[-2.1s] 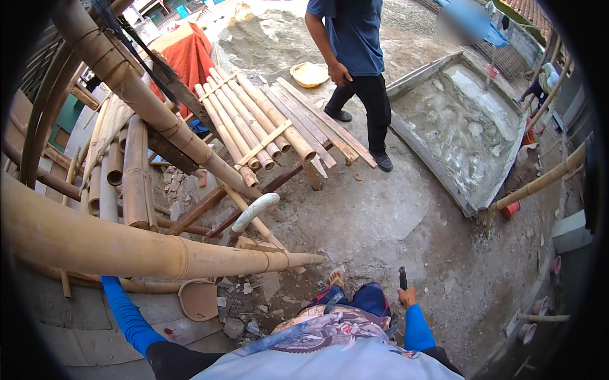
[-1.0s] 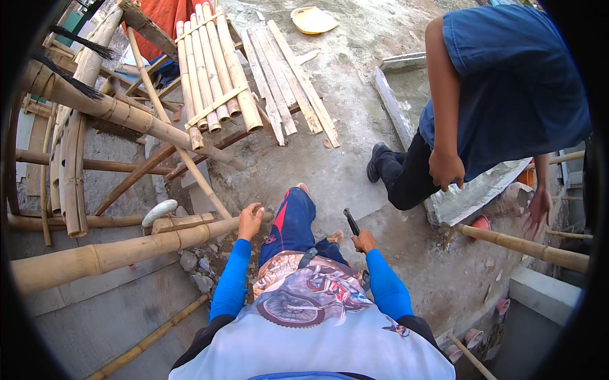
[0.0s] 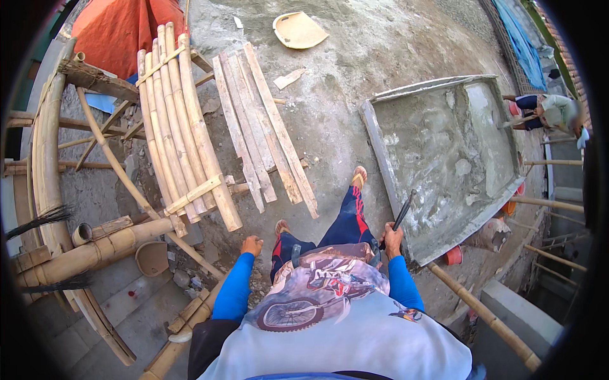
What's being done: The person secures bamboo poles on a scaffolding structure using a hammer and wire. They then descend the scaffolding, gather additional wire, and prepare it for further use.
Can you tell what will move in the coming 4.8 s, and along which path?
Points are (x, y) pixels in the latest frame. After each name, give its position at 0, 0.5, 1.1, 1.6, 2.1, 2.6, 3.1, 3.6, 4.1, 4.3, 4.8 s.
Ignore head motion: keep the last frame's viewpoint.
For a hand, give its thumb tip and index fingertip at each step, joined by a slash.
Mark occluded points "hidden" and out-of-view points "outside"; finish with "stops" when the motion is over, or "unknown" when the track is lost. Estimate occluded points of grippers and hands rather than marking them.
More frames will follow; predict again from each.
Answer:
black-handled pincers: (403, 212) (364, 111) (314, 34) outside (88, 69) (55, 99) hidden hidden hidden hidden hidden
thick bundle of black tie wire: (33, 226) (33, 226) (33, 226) (33, 226) (33, 226) (33, 226) (33, 226) (43, 265) hidden hidden hidden
left hand: (261, 240)/(257, 239) (345, 194)/(336, 200) (224, 151)/(221, 157) unknown
right hand: (386, 225)/(386, 226) (381, 126)/(378, 123) (322, 52)/(320, 53) outside (96, 70)/(96, 75) (63, 77)/(65, 83) unknown

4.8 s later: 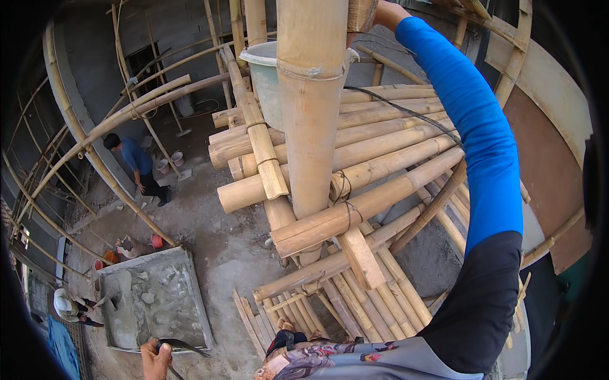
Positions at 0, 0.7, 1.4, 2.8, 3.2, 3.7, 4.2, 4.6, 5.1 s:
black-handled pincers: (386, 58) (360, 65) stops
thick bundle of black tie wire: (171, 344) (150, 337) (219, 350) (267, 335) (217, 318) (257, 324) (259, 355) (252, 360) (247, 346)
thin bundle of black tie wire: (404, 110) (405, 109) (482, 76) (384, 352) (406, 333) (331, 333) (301, 325) (288, 326) (271, 318)
left hand: (165, 346)/(166, 344) (128, 340)/(141, 351) (207, 351)/(209, 359) (269, 341)/(267, 343) (218, 320)/(221, 321) (264, 331)/(267, 328) (276, 364)/(268, 360) (263, 362)/(257, 367) (237, 354)/(236, 366)
right hand: (341, 28)/(333, 15) (429, 126)/(436, 119) (502, 94)/(505, 100) (384, 371)/(394, 365) (407, 356)/(415, 353) (332, 352)/(338, 345) (310, 342)/(310, 333) (302, 341)/(302, 333) (281, 339)/(272, 335)

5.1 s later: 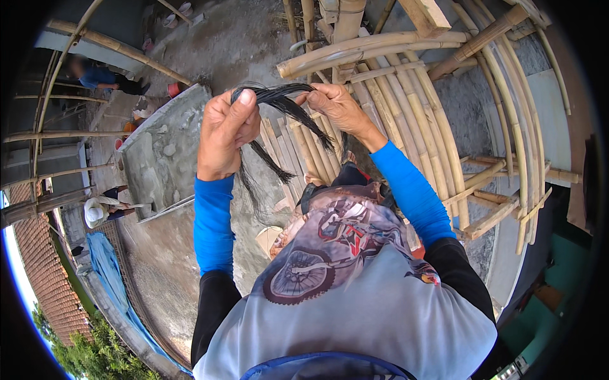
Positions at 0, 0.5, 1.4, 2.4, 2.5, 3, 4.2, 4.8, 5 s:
thick bundle of black tie wire: (262, 97) (254, 72) (239, 72) (229, 129) (218, 140) (193, 165) (233, 112) (224, 146) (222, 119)
left hand: (245, 90)/(242, 121) (233, 61)/(235, 89) (201, 63)/(208, 91) (191, 171)/(222, 157) (168, 161)/(210, 159) (171, 168)/(188, 186) (217, 115)/(222, 130) (222, 137)/(222, 143) (224, 122)/(223, 121)
right hand: (308, 96)/(296, 102) (260, 114)/(262, 92) (277, 110)/(270, 86) (266, 118)/(253, 98) (254, 135)/(240, 116) unknown

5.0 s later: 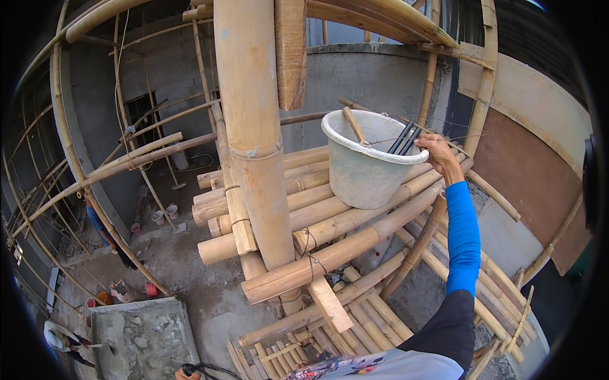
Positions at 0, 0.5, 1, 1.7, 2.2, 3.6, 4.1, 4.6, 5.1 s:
black-handled pincers: (404, 140) (404, 143) hidden hidden outside (198, 376) (172, 346) (209, 355) (185, 352)
thick bundle of black tie wire: (195, 369) (217, 344) outside outside outside outside outside outside outside
white plastic bucket of nails: (371, 159) (372, 166) (392, 267) outside outside (207, 375) (181, 351) (208, 359) (186, 355)
left hand: (197, 372)/(196, 370) (215, 345)/(214, 349) outside outside unknown
right hand: (417, 141)/(414, 138) (476, 46)/(460, 50) (379, 94)/(364, 106) outside/(224, 377) (133, 326)/(128, 320) (209, 339)/(209, 342) (196, 336)/(196, 338) (207, 324)/(210, 320) (199, 324)/(200, 327)

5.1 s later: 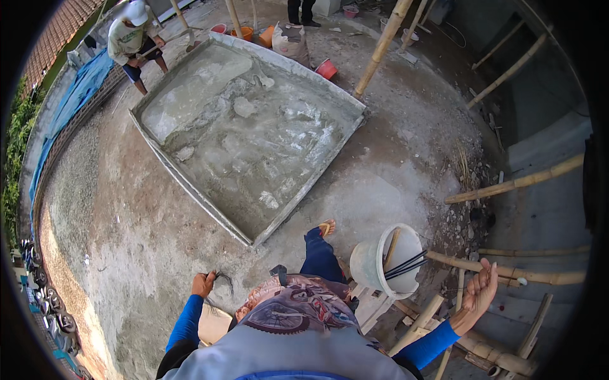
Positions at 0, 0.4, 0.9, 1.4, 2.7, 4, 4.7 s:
black-handled pincers: (404, 267) (444, 185) (448, 188) (455, 184) (398, 45) (397, 21) (398, 28)
thick bundle of black tie wire: (219, 277) (291, 183) (347, 140) (370, 115) hidden (366, 14) (382, 10)
white plastic bucket of nails: (387, 262) (470, 148) (465, 148) (466, 147) (402, 23) outside (394, 8)
left hand: (215, 273)/(210, 287) (287, 189)/(274, 200) (345, 137)/(332, 146) (372, 115)/(363, 125) (377, 86)/(380, 96) (366, 12)/(367, 15) (387, 9)/(391, 12)
right hand: (498, 266)/(486, 262) (473, 211)/(465, 214) (460, 202)/(455, 205) (467, 187)/(464, 188) (417, 50)/(415, 51) (404, 25)/(402, 26) (399, 27)/(400, 30)

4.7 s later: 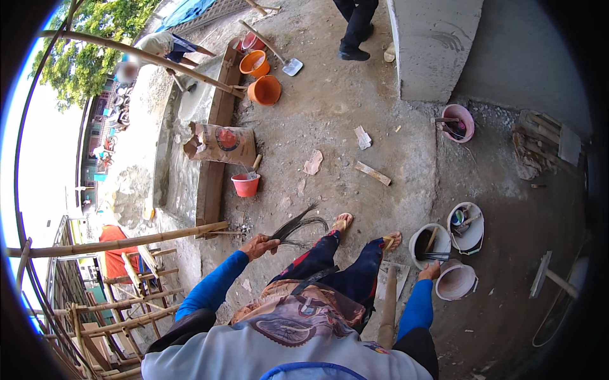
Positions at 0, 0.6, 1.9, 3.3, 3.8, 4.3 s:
thick bundle of black tie wire: (285, 230) (290, 212) (304, 206) (264, 156) (257, 156) (256, 168)
white plastic bucket of nails: (430, 246) (402, 249) stops
left hand: (279, 241)/(273, 253) (292, 226)/(285, 233) (314, 233)/(311, 227) (259, 144)/(278, 160) (246, 149)/(273, 165) (240, 166)/(266, 187)
right hand: (439, 259)/(434, 261) (394, 233)/(395, 234) (299, 200)/(297, 216) (283, 174)/(294, 164) (276, 181)/(286, 169) (271, 182)/(256, 147)

